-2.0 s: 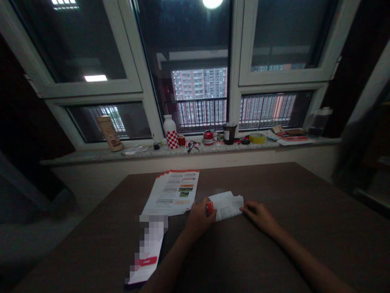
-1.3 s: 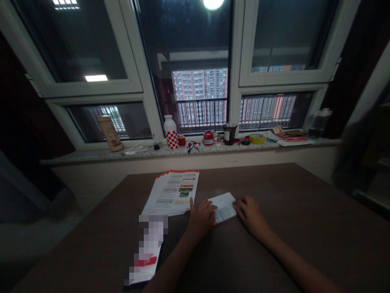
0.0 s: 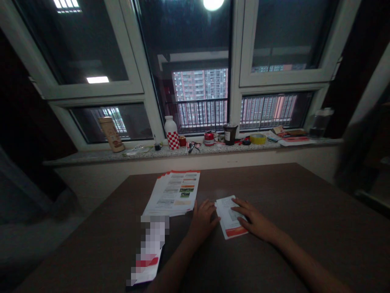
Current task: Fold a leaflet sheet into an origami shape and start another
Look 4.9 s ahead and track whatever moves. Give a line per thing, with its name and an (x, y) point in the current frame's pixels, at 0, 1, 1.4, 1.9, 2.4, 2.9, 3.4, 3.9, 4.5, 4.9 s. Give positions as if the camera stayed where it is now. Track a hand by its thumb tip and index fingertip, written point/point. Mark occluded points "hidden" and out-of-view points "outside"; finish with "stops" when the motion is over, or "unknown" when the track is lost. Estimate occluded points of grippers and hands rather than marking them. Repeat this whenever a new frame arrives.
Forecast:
left hand: (218, 219)/(218, 210) (220, 218)/(217, 207) (218, 217)/(217, 207) (219, 218)/(216, 209) (219, 217)/(216, 208) (219, 217)/(218, 202) (225, 220)/(222, 207) stops
right hand: (240, 220)/(231, 209) (239, 222)/(229, 211) (239, 222)/(229, 212) (239, 222)/(229, 212) (239, 223)/(229, 212) (238, 223)/(229, 212) (238, 223)/(229, 212) (235, 216)/(231, 206) (238, 205)/(235, 197) (238, 211)/(234, 201)

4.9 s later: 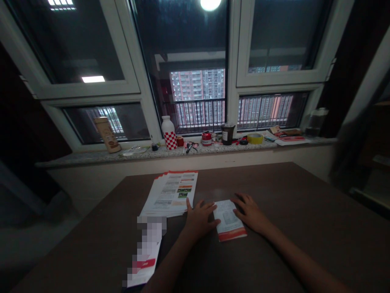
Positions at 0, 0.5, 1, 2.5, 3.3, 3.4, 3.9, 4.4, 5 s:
left hand: (220, 222)/(218, 207) (220, 222)/(218, 206) (220, 222)/(218, 207) (224, 221)/(220, 205) (229, 229)/(223, 209) (229, 229)/(222, 209) (229, 229)/(223, 209) (230, 228)/(223, 209) (230, 225)/(222, 208)
right hand: (235, 211)/(231, 201) (235, 212)/(232, 200) (234, 204)/(233, 204) (248, 240)/(236, 208) (236, 220)/(235, 220) (235, 217)/(234, 216) (234, 206)/(231, 204) (233, 209)/(229, 202) (232, 212)/(229, 205)

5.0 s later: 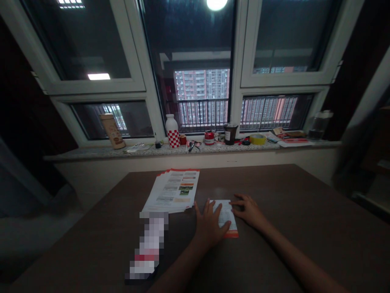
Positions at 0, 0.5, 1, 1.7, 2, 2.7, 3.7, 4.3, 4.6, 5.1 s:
folded white leaflet with red edge: (225, 218) (224, 217) (224, 218) (222, 214) (223, 214) (223, 219) (220, 210) (222, 213) stops
left hand: (231, 222)/(223, 206) (228, 220)/(223, 206) (228, 220)/(222, 205) (224, 217)/(217, 203) (225, 217)/(218, 203) (225, 222)/(222, 207) (225, 217)/(220, 208) (226, 223)/(228, 208) stops
right hand: (233, 210)/(230, 203) (237, 226)/(233, 207) (240, 239)/(233, 207) (236, 222)/(233, 221) (231, 211)/(228, 208) (233, 207)/(229, 203) (236, 220)/(234, 221) (237, 219)/(234, 219) (236, 212)/(232, 211) (234, 208)/(230, 203)

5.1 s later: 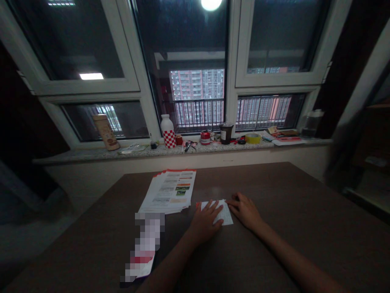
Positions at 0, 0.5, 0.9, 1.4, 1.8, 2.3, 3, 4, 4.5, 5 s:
folded white leaflet with red edge: (218, 212) (218, 214) (219, 215) (218, 215) (218, 214) (218, 213) (219, 214) (220, 201) (221, 200) (217, 198)
right hand: (230, 206)/(226, 202) (230, 206)/(227, 201) (230, 210)/(228, 206) (235, 228)/(229, 204) (234, 218)/(232, 215) (231, 209)/(229, 208) (231, 210)/(225, 201) (233, 213)/(229, 206) (232, 213)/(230, 209) (233, 213)/(230, 214)

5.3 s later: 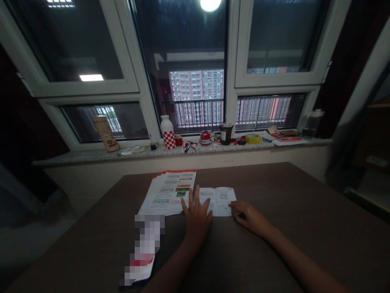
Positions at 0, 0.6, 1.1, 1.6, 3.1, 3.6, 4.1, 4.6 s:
left hand: (210, 211)/(210, 199) (215, 217)/(216, 212) (218, 219)/(220, 212) (216, 218)/(218, 208) (215, 215)/(218, 208) (217, 217)/(218, 209) (216, 216)/(217, 206) (214, 213)/(217, 206)
right hand: (235, 216)/(232, 217) (234, 213)/(229, 208) (231, 208)/(230, 207) (231, 214)/(222, 204) (227, 217)/(219, 204) (228, 215)/(222, 209) stops

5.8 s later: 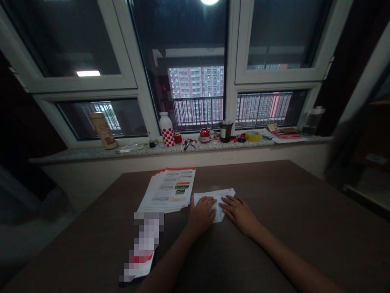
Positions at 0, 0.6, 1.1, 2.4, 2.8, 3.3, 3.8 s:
left hand: (214, 210)/(217, 202) (214, 210)/(216, 202) (214, 210)/(218, 202) (214, 210)/(218, 202) (214, 210)/(218, 202) (215, 209)/(218, 202) (221, 214)/(218, 202)
right hand: (224, 211)/(218, 205) (224, 211)/(218, 205) (224, 211)/(218, 205) (229, 222)/(222, 222) (228, 223)/(222, 224) (229, 225)/(222, 224) (228, 217)/(221, 215)

